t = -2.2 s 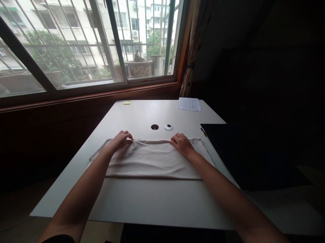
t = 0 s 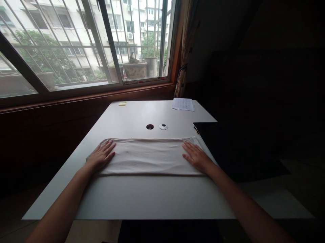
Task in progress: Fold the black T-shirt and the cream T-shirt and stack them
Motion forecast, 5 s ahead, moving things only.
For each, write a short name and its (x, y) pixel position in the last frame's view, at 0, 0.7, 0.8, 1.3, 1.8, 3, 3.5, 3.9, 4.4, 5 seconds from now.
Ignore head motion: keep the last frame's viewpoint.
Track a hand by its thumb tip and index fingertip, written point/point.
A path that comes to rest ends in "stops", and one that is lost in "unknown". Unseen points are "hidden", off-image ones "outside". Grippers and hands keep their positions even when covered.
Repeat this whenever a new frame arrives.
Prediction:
cream T-shirt: (149, 157) (150, 156) (150, 156) (150, 156) (149, 159) (148, 157) (149, 157) (150, 157) (149, 163) (148, 168)
left hand: (114, 153)/(115, 143) (134, 145)/(133, 137) (130, 142)/(129, 135) (119, 140)/(120, 134) (117, 144)/(116, 137) (117, 144)/(116, 137) (117, 144)/(117, 137) (117, 145)/(116, 138) (115, 151)/(115, 143) (109, 154)/(109, 146)
right hand: (184, 155)/(181, 145) (185, 155)/(182, 145) (185, 155)/(182, 145) (187, 153)/(184, 144) (187, 152)/(185, 144) (177, 141)/(180, 134) (182, 140)/(184, 134) (182, 142)/(184, 135) (184, 147)/(186, 139) (187, 148)/(189, 141)

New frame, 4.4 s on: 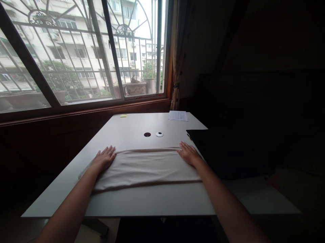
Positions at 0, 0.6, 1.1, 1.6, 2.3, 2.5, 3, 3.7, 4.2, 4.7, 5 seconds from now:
cream T-shirt: (146, 167) (145, 173) (141, 173) (140, 174) (141, 174) (140, 173) (121, 172) (115, 175) (156, 170) stops
left hand: (115, 155)/(115, 149) (109, 158)/(109, 151) (100, 157)/(103, 152) (99, 158)/(101, 153) (98, 158)/(99, 153) (97, 158)/(98, 154) (94, 157)/(97, 155) (92, 156)/(95, 154) (92, 154)/(94, 153) (104, 152)/(106, 153) (134, 153)/(134, 152)
right hand: (178, 151)/(180, 145) (181, 152)/(183, 146) (181, 152)/(183, 146) (196, 163)/(194, 159) (207, 178)/(210, 179) (202, 170)/(205, 171) (131, 150)/(132, 150) (149, 170)/(145, 159) (179, 155)/(175, 151) (146, 197)/(144, 188) (148, 193)/(145, 191)

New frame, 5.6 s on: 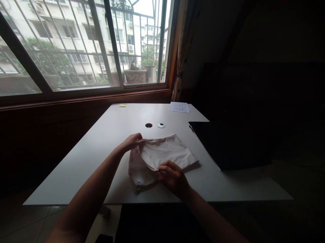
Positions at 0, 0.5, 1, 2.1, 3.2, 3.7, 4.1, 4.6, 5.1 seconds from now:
cream T-shirt: (161, 157) (157, 157) (157, 160) (154, 163) (155, 159) (154, 160) (156, 159) (144, 149) (149, 158)
left hand: (146, 141)/(142, 142) (142, 136)/(139, 135) (132, 146)/(131, 144) (145, 149)/(147, 141) (134, 142)/(135, 136) (125, 137)/(127, 132) (151, 153)/(154, 145) (141, 146)/(140, 139) (136, 142)/(136, 142)
right hand: (159, 173)/(157, 171) (158, 163)/(156, 162) (138, 187)/(138, 186) (167, 161)/(165, 150) (168, 140)/(170, 134) (175, 138)/(174, 135) (174, 140)/(173, 135) (175, 139)/(174, 134) (170, 141)/(168, 137)

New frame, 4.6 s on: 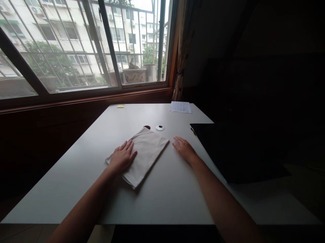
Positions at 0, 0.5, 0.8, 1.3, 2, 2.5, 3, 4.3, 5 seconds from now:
cream T-shirt: (140, 155) (144, 166) (144, 166) (143, 166) (154, 174) (168, 176) (188, 167) (230, 146) (232, 149)
left hand: (136, 152)/(135, 144) (130, 148)/(130, 148) (131, 152)/(133, 144) (129, 150)/(126, 140) (136, 147)/(124, 135) (147, 150)/(144, 146) (164, 133)/(162, 133) (228, 149)/(210, 135) (217, 151)/(218, 145)
right hand: (174, 143)/(173, 138) (168, 146)/(166, 141) (158, 156)/(156, 147) (155, 160)/(155, 147) (175, 175)/(170, 157) (189, 178)/(184, 168) (216, 165)/(207, 157) (260, 156)/(265, 153) unknown

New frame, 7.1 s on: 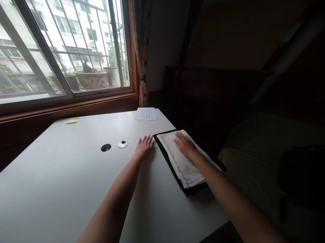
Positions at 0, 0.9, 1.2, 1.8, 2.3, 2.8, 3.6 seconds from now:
left hand: (153, 142)/(153, 136) (119, 176)/(119, 163) (109, 217)/(111, 193) (107, 222)/(109, 190) stops
right hand: (175, 141)/(174, 136) (160, 207)/(156, 187) (140, 224)/(136, 194) (112, 225)/(108, 192) (112, 226)/(108, 194) unknown

